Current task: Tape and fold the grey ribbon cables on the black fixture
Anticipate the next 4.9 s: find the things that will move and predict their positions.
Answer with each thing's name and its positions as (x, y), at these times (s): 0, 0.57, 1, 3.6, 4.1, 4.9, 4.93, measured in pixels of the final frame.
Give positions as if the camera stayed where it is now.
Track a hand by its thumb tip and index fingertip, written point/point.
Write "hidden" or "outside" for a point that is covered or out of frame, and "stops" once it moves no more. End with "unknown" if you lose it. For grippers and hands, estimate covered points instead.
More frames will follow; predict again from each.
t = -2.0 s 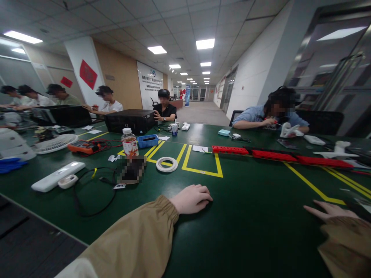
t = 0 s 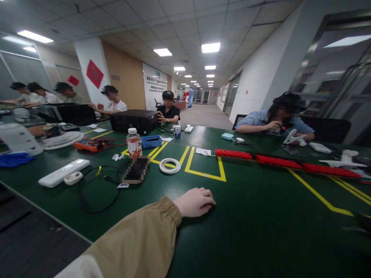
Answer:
grey ribbon cable: hidden hidden (261, 185) (235, 193) (237, 192) (234, 191) (234, 191)
left hand: (211, 208)/(216, 206) (211, 208)/(216, 206) (217, 211)/(217, 205) (176, 163)/(189, 173) (191, 178)/(195, 175) stops

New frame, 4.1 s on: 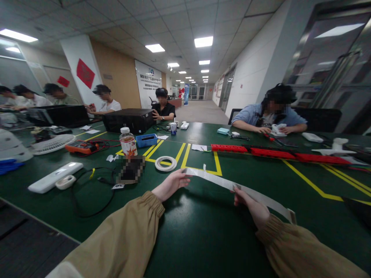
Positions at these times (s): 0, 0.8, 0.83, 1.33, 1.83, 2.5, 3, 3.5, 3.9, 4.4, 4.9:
grey ribbon cable: (231, 185) (228, 185) (228, 185) (225, 187) (225, 191) (229, 204) (229, 206) (232, 210) stops
black plastic fixture: (360, 212) (360, 212) (360, 212) (360, 212) (360, 212) (360, 212) (322, 199) (305, 193) (226, 186) (228, 188) (219, 216)
left hand: (186, 174)/(190, 171) (188, 172)/(190, 173) (188, 172)/(189, 173) (186, 170)/(187, 172) (187, 172)/(189, 173) (196, 194)/(199, 188) (200, 204)/(201, 189) (202, 203)/(202, 194) (200, 199)/(204, 194) (202, 196)/(206, 193) (200, 196)/(204, 195)
right hand: (233, 186)/(231, 194) (234, 188)/(236, 186) (233, 189)/(235, 187) (235, 194)/(227, 190) (231, 195)/(226, 187) (244, 189)/(238, 182) unknown

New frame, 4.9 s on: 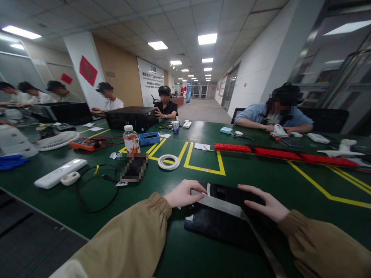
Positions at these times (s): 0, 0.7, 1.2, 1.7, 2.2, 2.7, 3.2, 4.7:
grey ribbon cable: (238, 212) (235, 223) (236, 225) (235, 225) (238, 215) (240, 216) (239, 215) (238, 212)
black plastic fixture: (223, 216) (221, 210) (221, 210) (221, 210) (221, 210) (221, 210) (221, 210) (226, 200)
left hand: (204, 195)/(208, 194) (203, 211)/(205, 200) (205, 212)/(209, 200) (210, 244)/(212, 202) (209, 229)/(212, 199) (209, 228)/(213, 204) (211, 228)/(212, 211) (210, 214)/(216, 213)
right hand: (245, 201)/(238, 188) (231, 216)/(223, 213) (231, 216)/(222, 214) (231, 214)/(222, 207) (230, 213)/(222, 203) (232, 214)/(223, 206) (233, 213)/(225, 208) (225, 225)/(222, 193)

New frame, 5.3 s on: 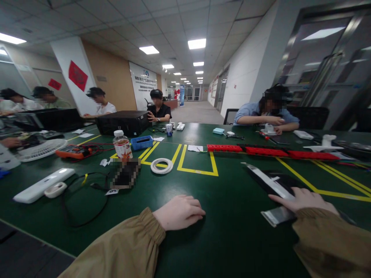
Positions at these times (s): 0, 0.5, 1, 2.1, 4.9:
grey ribbon cable: hidden hidden hidden (320, 220) (281, 165)
left hand: (202, 218)/(206, 217) (202, 221)/(203, 218) (202, 219)/(206, 213) (201, 217)/(207, 211) (202, 212)/(207, 202)

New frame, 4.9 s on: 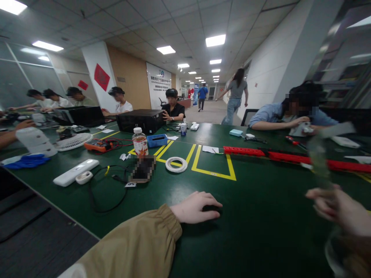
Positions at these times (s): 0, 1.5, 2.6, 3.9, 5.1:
grey ribbon cable: (323, 176) (258, 197) (258, 199) (252, 195) (249, 207)
left hand: (221, 217)/(225, 207) (202, 177)/(206, 192) (211, 186)/(216, 192) (205, 180)/(202, 190) (220, 190)/(220, 191)
right hand: (312, 183)/(297, 199) (266, 199)/(259, 199) (266, 198)/(264, 210) unknown

